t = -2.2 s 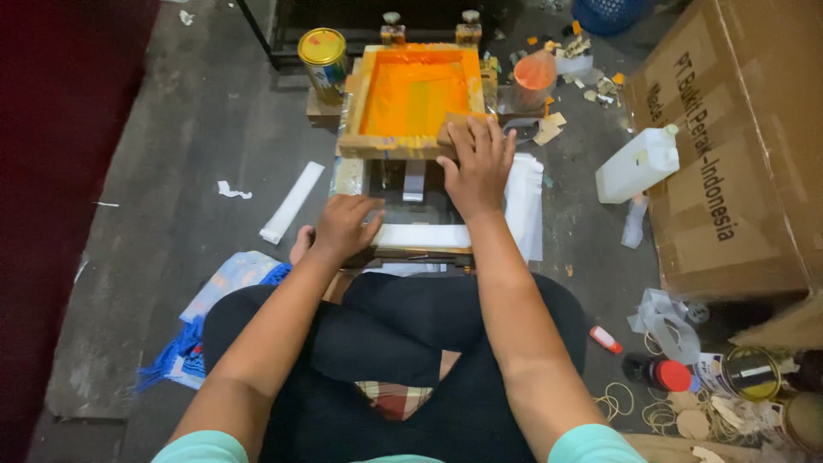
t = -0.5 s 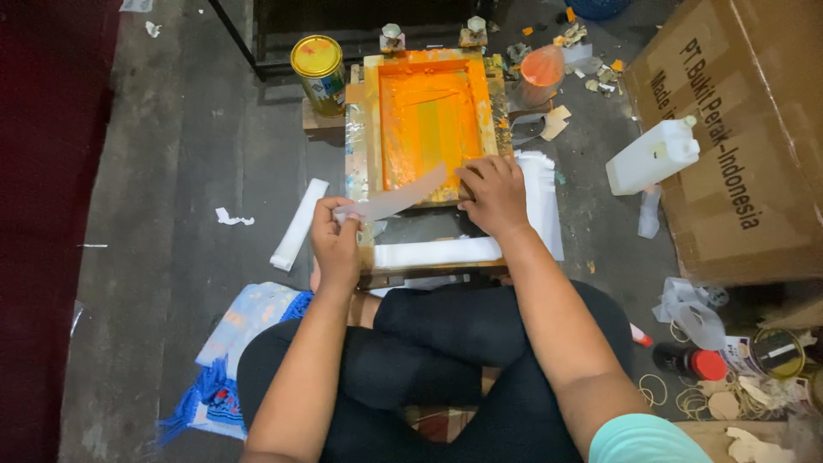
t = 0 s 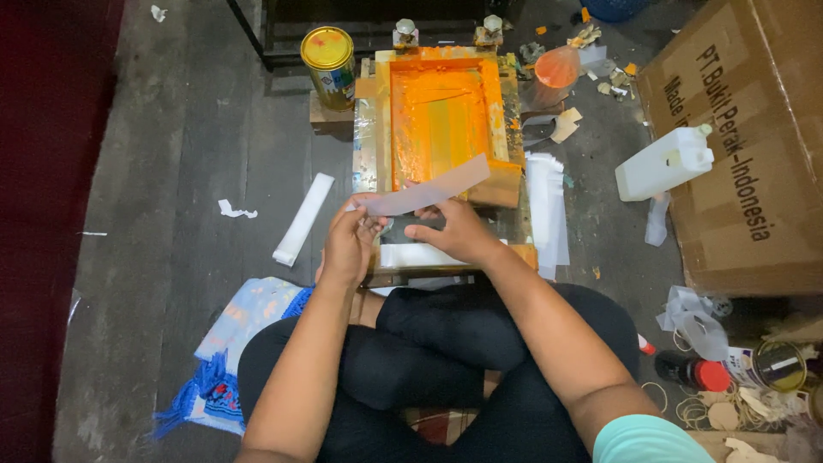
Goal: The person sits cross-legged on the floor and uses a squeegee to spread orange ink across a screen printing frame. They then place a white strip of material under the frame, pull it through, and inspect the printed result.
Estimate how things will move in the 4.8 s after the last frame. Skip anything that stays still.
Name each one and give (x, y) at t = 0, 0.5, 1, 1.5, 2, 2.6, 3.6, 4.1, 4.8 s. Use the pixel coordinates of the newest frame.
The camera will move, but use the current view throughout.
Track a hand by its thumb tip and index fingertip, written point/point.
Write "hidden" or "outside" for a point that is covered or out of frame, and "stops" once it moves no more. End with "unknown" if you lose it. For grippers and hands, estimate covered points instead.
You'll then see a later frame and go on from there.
translucent white strip: (422, 193) (448, 191) (459, 210) (450, 203) (415, 200) (383, 195) (355, 219) (386, 208) (417, 185)
left hand: (365, 209)/(378, 199) (391, 210)/(398, 215) (406, 218)/(407, 219) (389, 208)/(389, 212) (358, 194)/(359, 198) (326, 190)/(326, 187) (386, 204)/(409, 187) (374, 198)/(400, 184) (353, 192)/(367, 191)
right hand: (399, 229)/(412, 213) (414, 216)/(414, 211) (415, 214)/(407, 198) (428, 203)/(421, 188) (438, 197)/(433, 181) (447, 189)/(438, 176) (417, 215)/(408, 200) (453, 193)/(442, 180) (483, 175)/(476, 160)

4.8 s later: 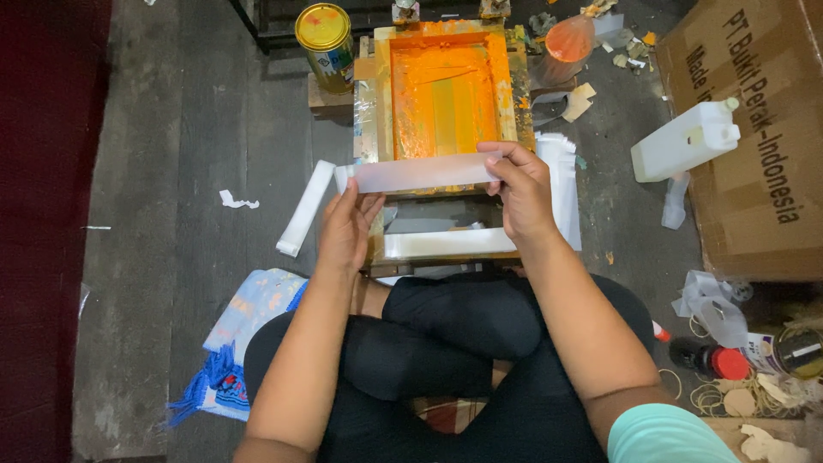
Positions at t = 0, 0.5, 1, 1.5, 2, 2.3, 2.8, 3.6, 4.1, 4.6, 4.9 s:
translucent white strip: (419, 172) (415, 170) (415, 171) (418, 176) (418, 165) (413, 168) (424, 165) (468, 198) (484, 214) (475, 208) (464, 200)
left hand: (353, 180)/(368, 179) (348, 182)/(344, 177) (345, 183)/(339, 180) (337, 197)/(340, 187) (349, 187)/(339, 164) (349, 187)/(331, 159) (354, 187)/(342, 160) (399, 203)/(401, 190) (427, 223)/(427, 208) (414, 212)/(413, 206) (398, 201)/(397, 202)
right hand: (489, 159)/(482, 144) (477, 161)/(481, 148) (480, 169)/(481, 156) (500, 173)/(483, 158) (500, 165)/(489, 141) (487, 163)/(487, 143) (485, 166)/(486, 139) (437, 200)/(427, 154) (422, 214)/(414, 162) (428, 209)/(415, 163) (440, 194)/(422, 156)

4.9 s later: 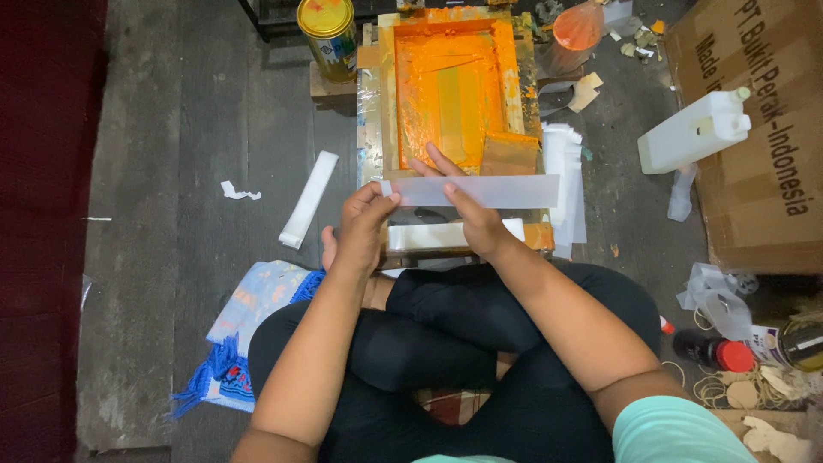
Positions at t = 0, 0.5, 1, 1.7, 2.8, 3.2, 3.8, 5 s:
translucent white strip: (469, 192) (436, 180) (409, 176) (386, 174) (377, 200) (363, 196) (376, 191) (365, 204)
left hand: (402, 192)/(400, 194) (366, 182)/(369, 181) (339, 177)/(340, 176) (317, 174)/(318, 175) (415, 198)/(423, 173) (402, 193)/(404, 174) (392, 191)/(393, 170) (302, 218)/(304, 209)
right hand: (446, 185)/(426, 146) (462, 175)/(439, 144) (465, 171)/(441, 145) (460, 170)/(440, 158) (422, 201)/(431, 194) (426, 197)/(433, 185) (446, 178)/(451, 166) (431, 194)/(431, 187)

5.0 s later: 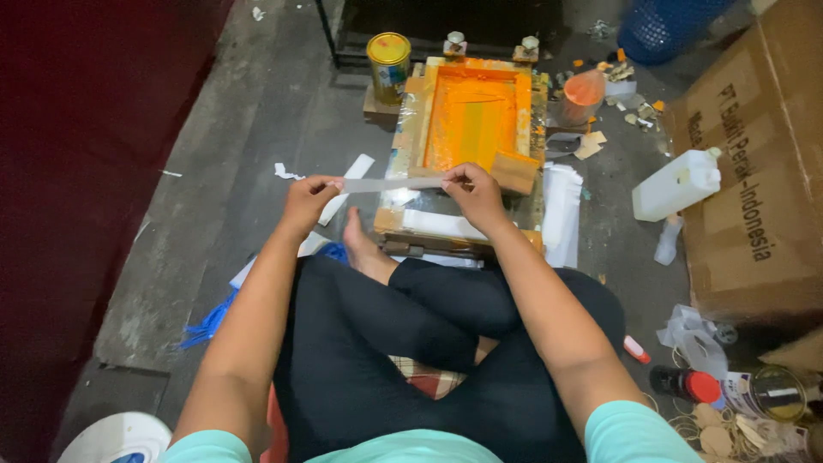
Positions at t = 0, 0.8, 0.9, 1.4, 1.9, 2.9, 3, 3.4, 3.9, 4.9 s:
translucent white strip: (391, 184) (342, 180) (343, 180) (346, 186) (348, 189) (347, 191) (347, 191) (348, 192) (346, 194) (348, 180)
left hand: (339, 187)/(342, 181) (318, 211)/(321, 206) (318, 213)/(322, 210) (325, 220)/(323, 214) (329, 224)/(326, 211) (334, 226)/(328, 216) (334, 227)/(328, 216) (335, 226)/(328, 214) (333, 225)/(325, 215) (343, 197)/(313, 176)
right hand: (445, 184)/(446, 179) (366, 146)/(360, 146) (363, 149)/(359, 149) (367, 157)/(365, 155) (367, 170)/(363, 157) (356, 182)/(351, 152) (359, 184)/(353, 154) (358, 184)/(353, 157) (361, 184)/(355, 160) (356, 190)/(340, 149)

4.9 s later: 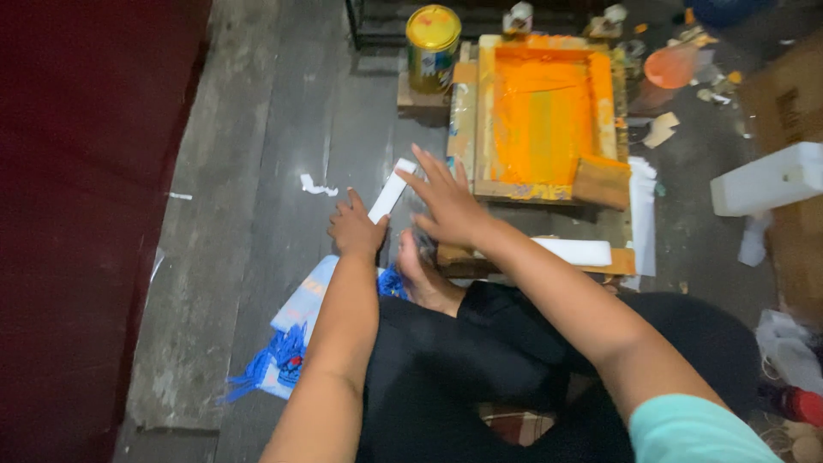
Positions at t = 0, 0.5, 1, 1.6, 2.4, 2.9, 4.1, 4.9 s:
translucent white strip: (566, 251) (566, 251) (566, 251) (555, 264) (554, 263) (550, 263) (588, 244) (570, 217)
left hand: (387, 215)/(349, 192) (489, 225)/(452, 172) (507, 283)/(504, 230) (497, 271)/(488, 236) (495, 264)/(492, 234) (490, 262)/(488, 233) (514, 244)/(505, 213) (479, 218)/(474, 201)
right hand: (416, 218)/(396, 171) (606, 256)/(642, 186) (570, 273)/(564, 231) (567, 279)/(567, 242) (577, 273)/(574, 240) (571, 270)/(570, 243) (588, 260)/(597, 225) (612, 214)/(615, 191)

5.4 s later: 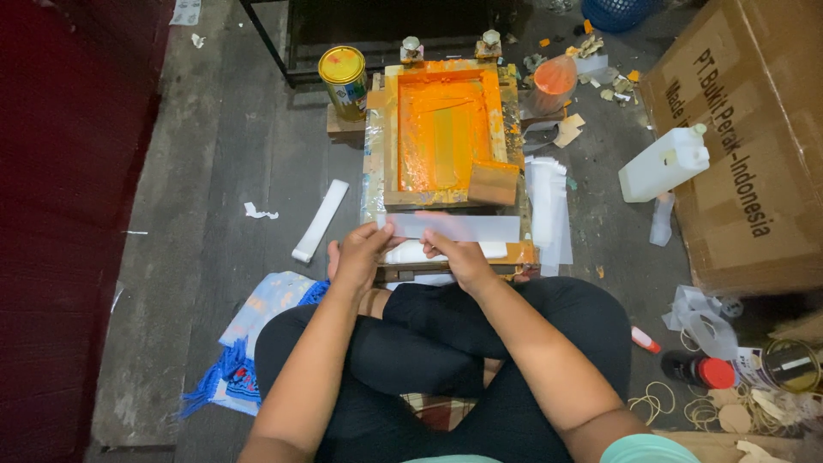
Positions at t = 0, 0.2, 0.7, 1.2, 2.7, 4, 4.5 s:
translucent white strip: (453, 228) (460, 233) (461, 234) (456, 232) (407, 212) (388, 235) (391, 230)
left hand: (392, 225)/(395, 224) (410, 236)/(408, 238) (407, 235)/(407, 239) (402, 233)/(401, 237) (357, 213)/(361, 218) (413, 234)/(409, 223) (405, 230)/(406, 219)
right hand: (428, 233)/(425, 234) (419, 234)/(414, 232) (426, 232)/(420, 221) (428, 230)/(420, 217) (457, 211)/(451, 196) (423, 242)/(411, 222) (443, 231)/(429, 214)

